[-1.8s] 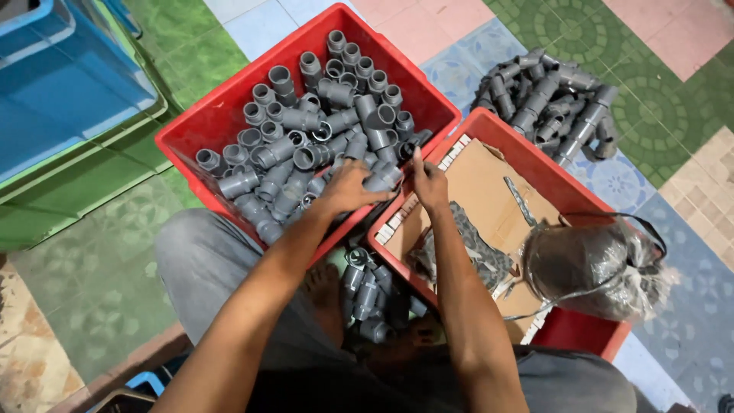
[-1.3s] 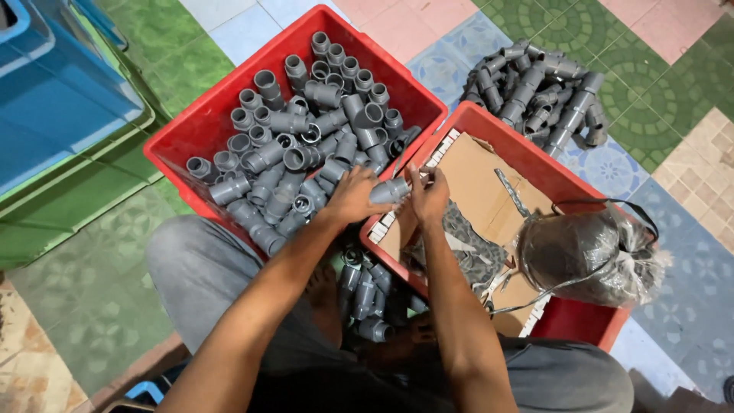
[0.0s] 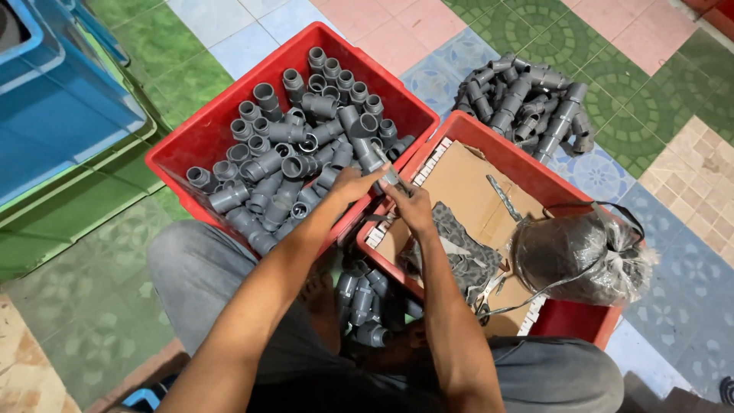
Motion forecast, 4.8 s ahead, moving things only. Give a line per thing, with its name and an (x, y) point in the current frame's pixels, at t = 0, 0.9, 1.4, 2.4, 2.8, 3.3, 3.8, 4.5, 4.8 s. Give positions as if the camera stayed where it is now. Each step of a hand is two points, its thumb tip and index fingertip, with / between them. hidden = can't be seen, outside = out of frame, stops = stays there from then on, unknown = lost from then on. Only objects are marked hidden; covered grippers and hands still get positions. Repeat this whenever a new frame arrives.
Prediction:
gray PVC pipe fitting: (388, 179) (363, 186) (380, 198) (408, 212) (394, 259) (353, 270) (367, 278) (396, 266) (385, 266)
dark plastic string: (405, 188) (415, 218) (421, 240) (381, 199) (410, 210) (398, 203) (397, 231) (423, 173) (409, 236)
left hand: (394, 168)/(371, 177) (359, 204)/(362, 174) (378, 216)/(381, 184) (383, 205)/(380, 203) (402, 174)/(403, 187) (389, 236)/(391, 207) (396, 218)/(397, 225) (426, 186)/(426, 193) (420, 231)/(411, 235)
right hand: (378, 184)/(385, 196) (434, 197)/(436, 201) (456, 228)/(457, 231) (403, 209)/(409, 217) (389, 275)/(387, 244) (410, 191)/(407, 208) (382, 263)/(382, 231) (395, 237)/(402, 256) (386, 299)/(382, 308)

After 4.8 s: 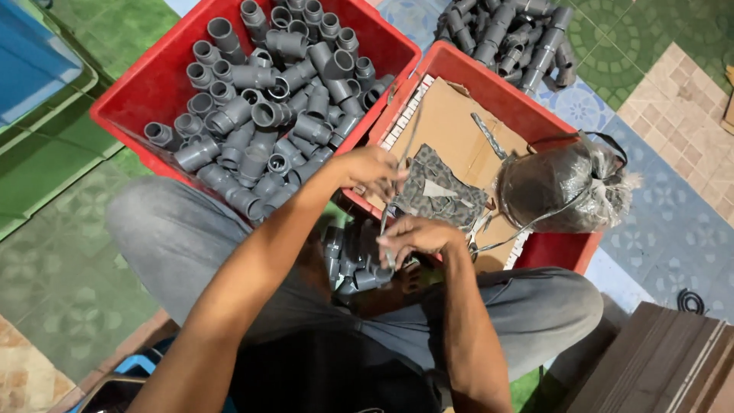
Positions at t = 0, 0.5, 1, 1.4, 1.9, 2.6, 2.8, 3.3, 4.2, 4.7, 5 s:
gray PVC pipe fitting: (374, 210) (356, 213) hidden hidden hidden hidden hidden hidden hidden hidden hidden
gray PVC pipe fitting: hidden hidden hidden hidden hidden hidden hidden (323, 137) (397, 171) (387, 180) (393, 177)
dark plastic string: (397, 178) (411, 128) (391, 146) (402, 167) (401, 175) hidden hidden hidden (408, 211) (415, 213) (417, 216)
gray leopard-print cloth: (439, 193) (439, 193) (439, 193) (447, 182) (437, 162) (424, 151) (424, 151) (424, 151) (424, 151) (431, 147) (448, 139)
left hand: (408, 172)/(398, 178) (418, 137)/(416, 161) (385, 209)/(379, 200) (382, 198)/(381, 200) (390, 203)/(386, 204) (340, 138)/(327, 123) (315, 142)/(317, 127) (323, 145)/(318, 121) (409, 180)/(410, 143) (400, 182)/(391, 171) (408, 179)/(398, 168)
right hand: (378, 243)/(374, 253) (355, 230)/(356, 207) (370, 234)/(376, 233) (411, 206)/(414, 180) (424, 169)/(432, 172) (331, 128)/(331, 121) (327, 133)/(329, 137) (321, 129)/(326, 115) (424, 155)/(416, 165) (441, 142)/(447, 140) (411, 165)/(407, 163)

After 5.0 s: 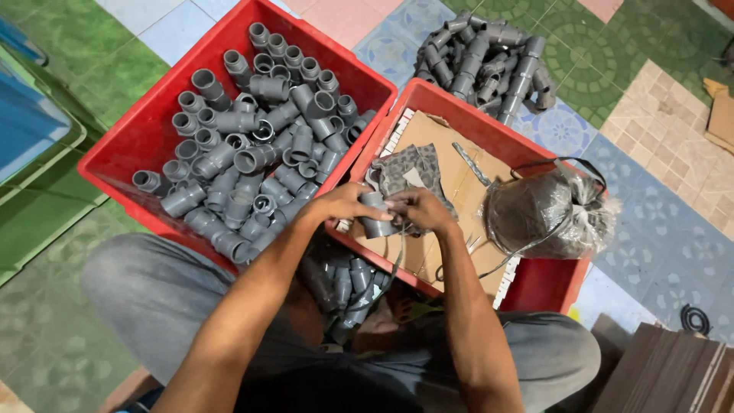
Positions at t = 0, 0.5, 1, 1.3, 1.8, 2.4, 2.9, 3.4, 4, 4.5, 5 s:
gray PVC pipe fitting: (375, 215) (384, 208) (369, 184) (370, 184) (397, 208) (364, 246) (359, 281) (359, 281) hidden hidden hidden
dark plastic string: (398, 255) (412, 272) (413, 273) (406, 215) (413, 283) (380, 199) (392, 186) (375, 204) (400, 188) (364, 232) (362, 234)
gray leopard-print cloth: (413, 181) (413, 181) (413, 181) (413, 181) (413, 181) (413, 181) (413, 181) (412, 188) (443, 224) (411, 198) (411, 198)
left hand: (385, 220)/(378, 208) (383, 231)/(384, 193) (372, 194)/(367, 166) (364, 196)/(367, 166) (379, 229)/(388, 192) (389, 169)/(396, 181) (402, 163)/(403, 167) (365, 222)/(361, 221) (371, 226)/(365, 224) (350, 213)/(347, 206) (264, 214)/(258, 200)
right hand: (389, 206)/(385, 202) (394, 202)/(397, 215) (420, 215)/(415, 216) (423, 226)/(416, 223) (388, 225)/(395, 217) (398, 251)/(371, 230) (368, 228)/(360, 237) (382, 240)/(401, 200) (443, 199)/(449, 206) (359, 180)/(362, 175) (271, 208)/(268, 202)

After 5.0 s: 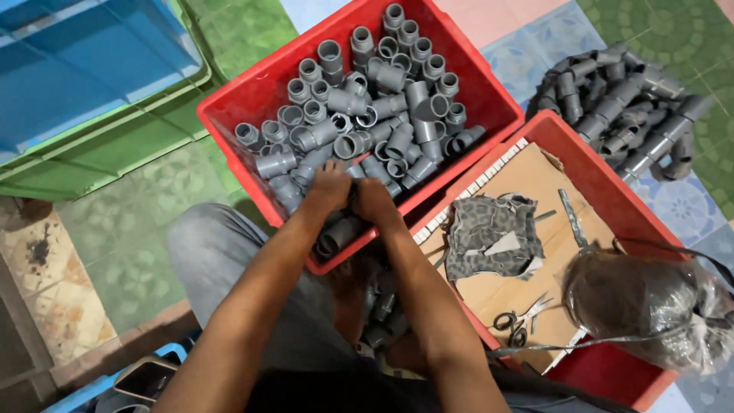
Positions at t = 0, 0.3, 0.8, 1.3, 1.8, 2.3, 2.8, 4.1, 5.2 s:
gray PVC pipe fitting: hidden (359, 183) (453, 223) (447, 249) (454, 254) (464, 266) (463, 247) (476, 265) (490, 259)
dark plastic string: (440, 258) (440, 258) (448, 270) (455, 281) (464, 278) (478, 288) (486, 298) (485, 316) (480, 319)
gray leopard-print cloth: (493, 237) (493, 237) (493, 237) (493, 237) (493, 237) (509, 230) stops
left hand: (345, 199)/(344, 184) (352, 206)/(354, 179) (427, 229)/(471, 199) (430, 255)/(453, 238) (437, 265)/(459, 241) (445, 278)/(464, 256) (447, 260)/(460, 234) (451, 276)/(477, 239) (453, 235)/(455, 228)
right hand: (353, 195)/(351, 187) (355, 188)/(357, 180) (465, 200)/(465, 210) (445, 250)/(448, 257) (496, 235)/(490, 230) (518, 236)/(507, 244) (501, 251)/(502, 243) (481, 271)/(480, 251) (494, 270)/(488, 261)

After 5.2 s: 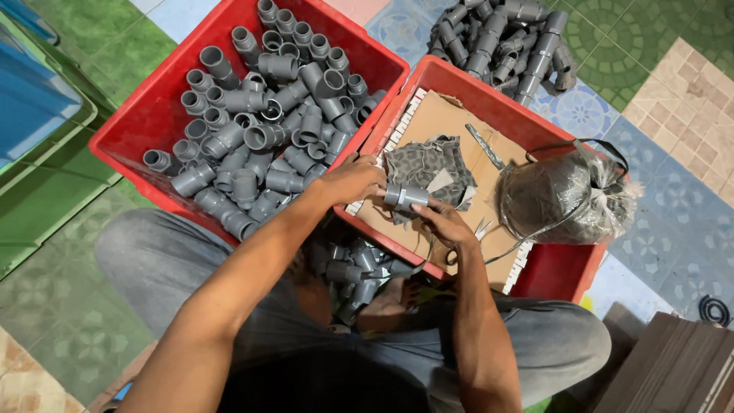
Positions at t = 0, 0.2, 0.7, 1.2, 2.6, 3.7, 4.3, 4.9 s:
gray PVC pipe fitting: (406, 197) (409, 208) (368, 258) hidden hidden hidden hidden hidden
gray PVC pipe fitting: hidden hidden hidden hidden hidden hidden (307, 161) (341, 155)
dark plastic string: (422, 258) (384, 187) (385, 185) (408, 196) (373, 208) hidden hidden (373, 216)
left hand: (381, 193)/(382, 187) (383, 177)/(386, 181) (409, 141)/(412, 153) (393, 223)/(381, 226) (363, 196)/(363, 194) (319, 123)/(304, 126) (302, 170)/(297, 171) (342, 175)/(336, 145)
right hand: (413, 207)/(410, 202) (412, 228)/(410, 221) (391, 233)/(378, 205) (449, 159)/(433, 161) (350, 151)/(357, 156) (323, 129)/(344, 113) (315, 167)/(320, 161) (349, 142)/(365, 160)

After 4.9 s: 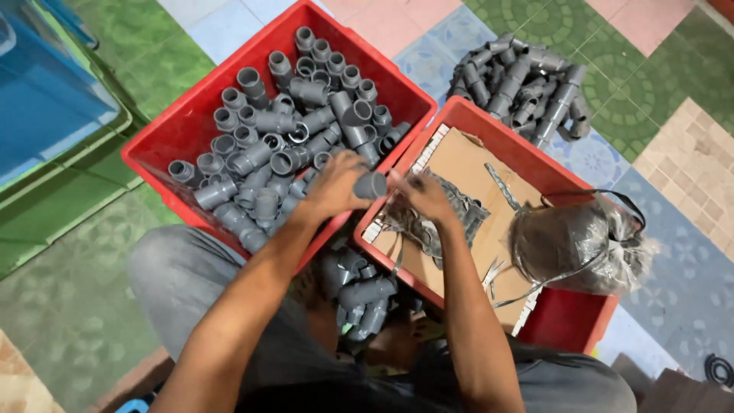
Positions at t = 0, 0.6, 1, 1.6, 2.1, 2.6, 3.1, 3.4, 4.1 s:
gray PVC pipe fitting: (369, 186) (415, 233) (407, 215) (411, 213) (425, 230) (427, 228) (415, 286) (396, 290) (396, 290)
dark plastic string: (398, 250) (424, 263) (436, 271) (441, 275) (432, 297) (437, 289) (440, 207) (419, 254) (430, 283)
left hand: (369, 205)/(366, 175) (403, 252)/(410, 226) (399, 232)/(399, 201) (401, 229)/(410, 195) (410, 230)/(419, 212) (397, 222)/(403, 209) (439, 177)/(434, 177) (428, 231)/(423, 239) (426, 274)/(423, 282)
right hand: (383, 177)/(394, 194) (445, 200)/(436, 207) (451, 233)/(451, 228) (458, 242)/(462, 228) (411, 243)/(427, 217) (428, 240)/(431, 228) (422, 257)/(419, 264) (443, 223)/(449, 250) (463, 285)/(460, 294)

